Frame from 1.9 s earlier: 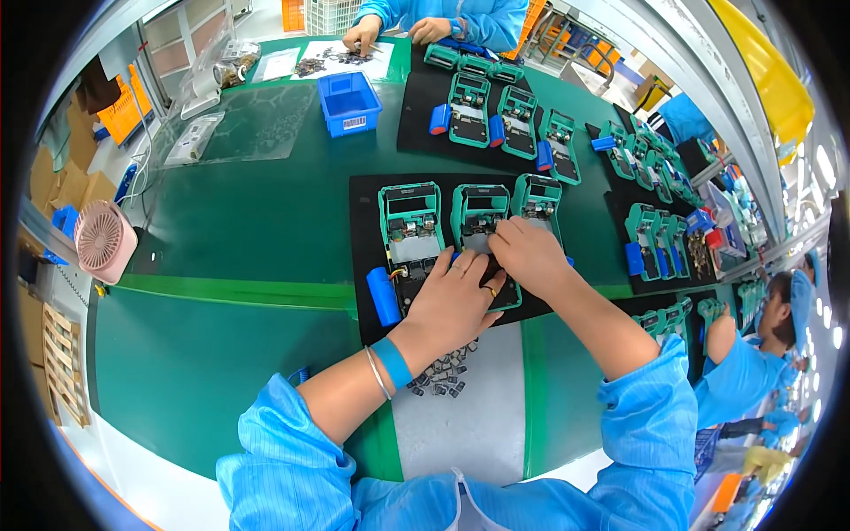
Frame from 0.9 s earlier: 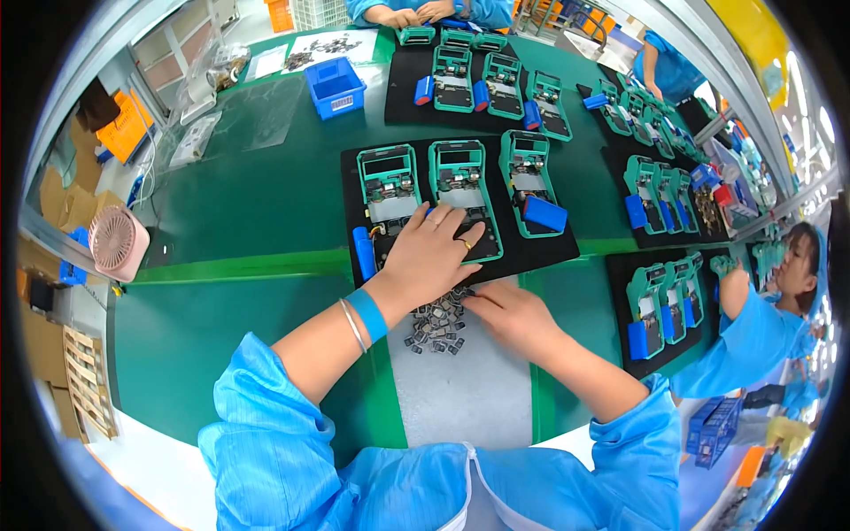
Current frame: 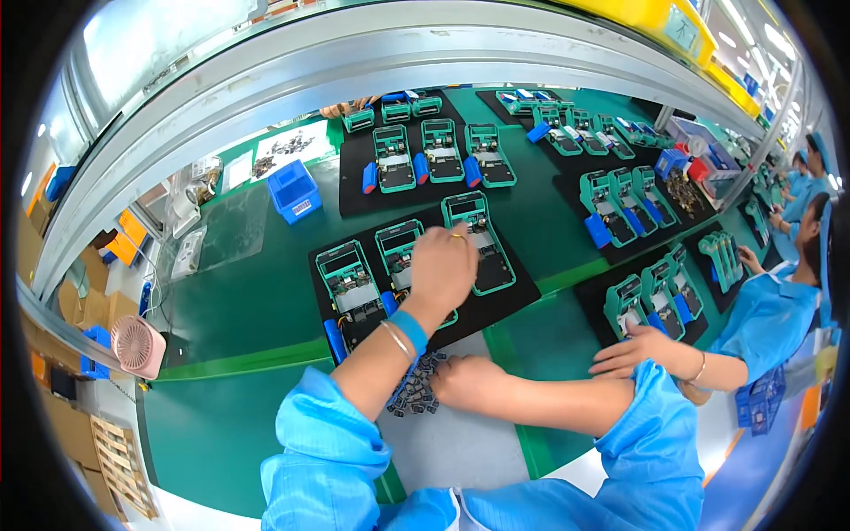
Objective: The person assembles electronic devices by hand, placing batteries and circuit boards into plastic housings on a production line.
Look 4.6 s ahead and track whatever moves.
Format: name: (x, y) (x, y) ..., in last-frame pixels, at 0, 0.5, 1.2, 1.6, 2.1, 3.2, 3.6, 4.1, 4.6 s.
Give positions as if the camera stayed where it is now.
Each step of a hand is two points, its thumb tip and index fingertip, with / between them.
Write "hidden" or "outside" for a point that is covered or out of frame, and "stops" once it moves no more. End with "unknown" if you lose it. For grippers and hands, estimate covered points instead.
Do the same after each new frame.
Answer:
black foam tray with three green housings: (414, 272) (414, 272) (414, 272) (414, 272) (414, 272) (414, 272) (415, 287) (524, 350) (621, 346)
blue battery pack: (471, 264) (442, 260) (442, 260) (442, 260) (442, 260) (442, 260) (437, 265) (556, 337) (643, 338)
left hand: (468, 243)/(463, 227) (488, 304)/(484, 269) (497, 305)/(493, 272) (497, 304)/(493, 270) (498, 304)/(494, 269) (374, 336)/(368, 316) (324, 357)/(314, 327) (433, 420)/(406, 360) (529, 423)/(517, 380)
right hand: (448, 388)/(447, 384) (497, 328)/(498, 324) (498, 253)/(495, 249) (498, 249)/(495, 245) (500, 251)/(497, 247) (536, 267)/(542, 268) (527, 290)/(526, 279) (623, 370)/(622, 359) (548, 414)/(556, 394)

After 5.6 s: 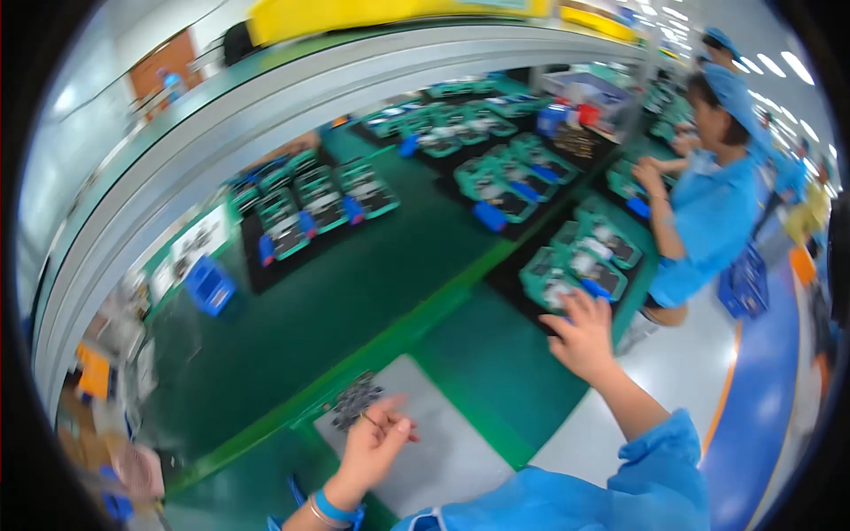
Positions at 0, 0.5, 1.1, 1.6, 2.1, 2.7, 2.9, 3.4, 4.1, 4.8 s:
black foam tray with three green housings: (316, 212) (316, 212) (322, 219) (330, 258) (365, 300) (361, 307) (363, 309) (367, 317) stops
small blue plastic bin: (209, 285) (209, 285) (209, 285) (209, 285) (209, 285) (209, 285) (209, 285) (209, 285) (216, 286) (558, 195)
left hand: (406, 423)/(404, 395) (278, 312)/(260, 298) (283, 280)/(261, 269) (299, 342)/(270, 323) (295, 389)/(276, 366) (250, 305)/(232, 289) (283, 316)/(264, 299) (292, 340)/(274, 321) (233, 314)/(222, 303) (425, 440)/(419, 404)
right hand: (561, 340)/(552, 319) (430, 271)/(423, 243) (392, 208)/(400, 198) (421, 257)/(425, 236) (465, 302)/(470, 270) (459, 307)/(450, 269) (460, 306)/(449, 268) (468, 311)/(454, 274) (465, 311)/(461, 273) (550, 251)/(567, 247)

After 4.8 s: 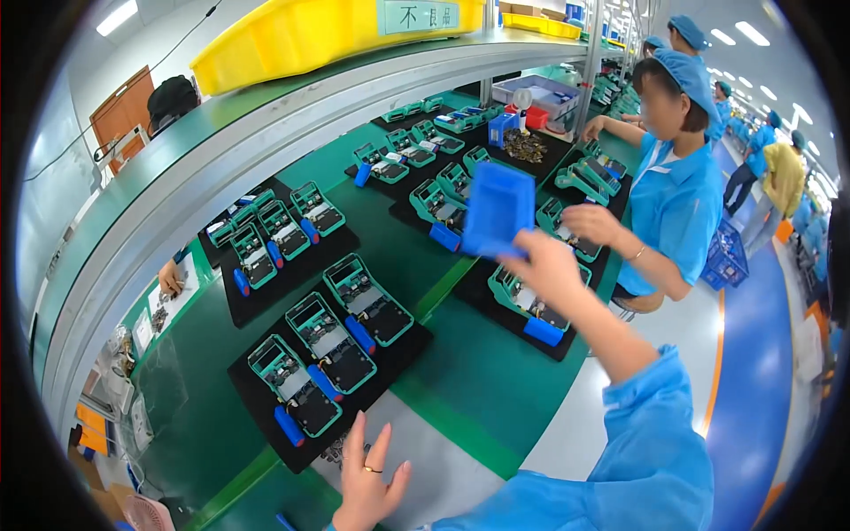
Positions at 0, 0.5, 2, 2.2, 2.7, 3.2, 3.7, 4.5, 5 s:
small blue plastic bin: (499, 210) (532, 196) hidden hidden hidden hidden hidden hidden hidden
left hand: (408, 462)/(394, 429) (376, 454)/(354, 421) (344, 423)/(315, 398) (346, 421)/(317, 398) (348, 419)/(318, 398) (347, 420)/(318, 400) (326, 434)/(299, 407) (372, 388)/(351, 356) (371, 390)/(348, 361)
right hand: (502, 264)/(518, 258) (529, 203)/(533, 185) (336, 397)/(336, 395) (314, 367)/(311, 367) (322, 365)/(316, 367) (315, 362)/(306, 362) (372, 436)/(367, 431) (400, 462)/(394, 458) (406, 456)/(398, 453)

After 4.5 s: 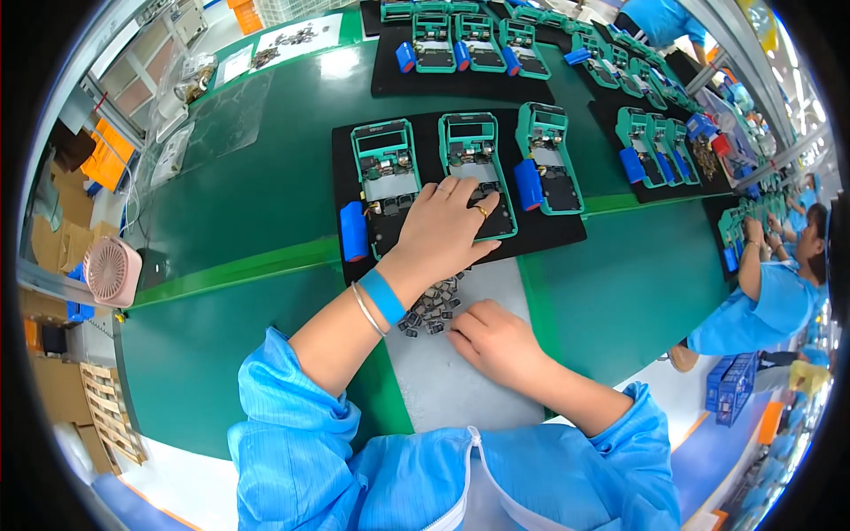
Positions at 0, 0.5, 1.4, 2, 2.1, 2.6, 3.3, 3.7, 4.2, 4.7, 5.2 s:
left hand: (490, 244)/(493, 198) (488, 246)/(488, 201) (494, 248)/(490, 204) (493, 245)/(490, 200) (491, 244)/(489, 199) (526, 229)/(525, 177) (541, 229)/(540, 188) (549, 230)/(546, 191) (550, 229)/(547, 191) (548, 230)/(546, 191) (341, 233)/(334, 229)
right hand: (462, 340)/(463, 332) (478, 339)/(474, 330) (498, 176)/(490, 166) (476, 300)/(481, 291) (463, 310)/(471, 301) (479, 332)/(478, 323) (540, 267)/(542, 264) (555, 174)/(556, 172) (555, 177)/(555, 172) (554, 160)/(551, 150) (592, 222)/(588, 217)

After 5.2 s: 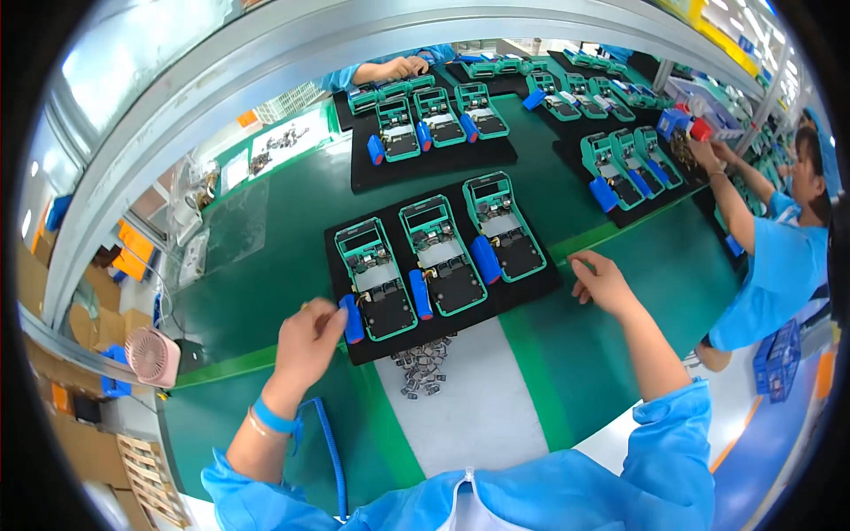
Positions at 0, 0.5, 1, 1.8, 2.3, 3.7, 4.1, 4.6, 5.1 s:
black foam tray with three green housings: (441, 263) (474, 277) (639, 318) (698, 282) (682, 259) stops
black foam tray with three green housings: (432, 133) (432, 133) (432, 133) (432, 133) (432, 133) (453, 258) stops
left hand: (342, 321)/(336, 318) (357, 340)/(350, 305) (546, 399)/(528, 348) (536, 398)/(547, 365) (492, 391)/(505, 368) (401, 400)/(375, 356) (464, 433)/(438, 388) (416, 351)/(406, 315) (450, 313)/(439, 277)
right hand: (571, 263)/(568, 257) (576, 294)/(575, 275) (681, 346)/(695, 328) (621, 340)/(622, 323) (643, 310)/(647, 283) (555, 292)/(563, 260) (471, 385)/(463, 377) (467, 380)/(458, 376) (467, 385)/(468, 379)

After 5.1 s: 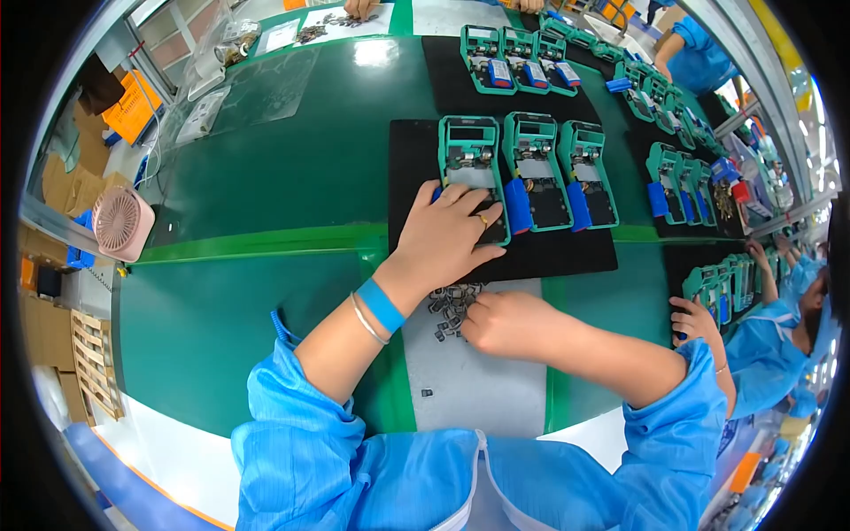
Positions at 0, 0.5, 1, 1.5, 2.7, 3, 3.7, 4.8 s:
small black chip: (426, 393) (426, 393) (426, 393) (426, 393) hidden hidden (510, 324) hidden
left hand: (497, 250)/(497, 209) (489, 263)/(485, 233) (492, 268)/(488, 243) (493, 264)/(487, 240) (475, 259)/(477, 232) (473, 258)/(474, 232) (542, 236)/(547, 192) (521, 249)/(533, 209)
right hand: (486, 334)/(488, 329) (503, 209)/(494, 199) (488, 199)/(486, 193) (487, 185)/(481, 178) (442, 405)/(439, 398) (441, 404)/(436, 394) (522, 340)/(522, 333) (543, 187)/(538, 180)

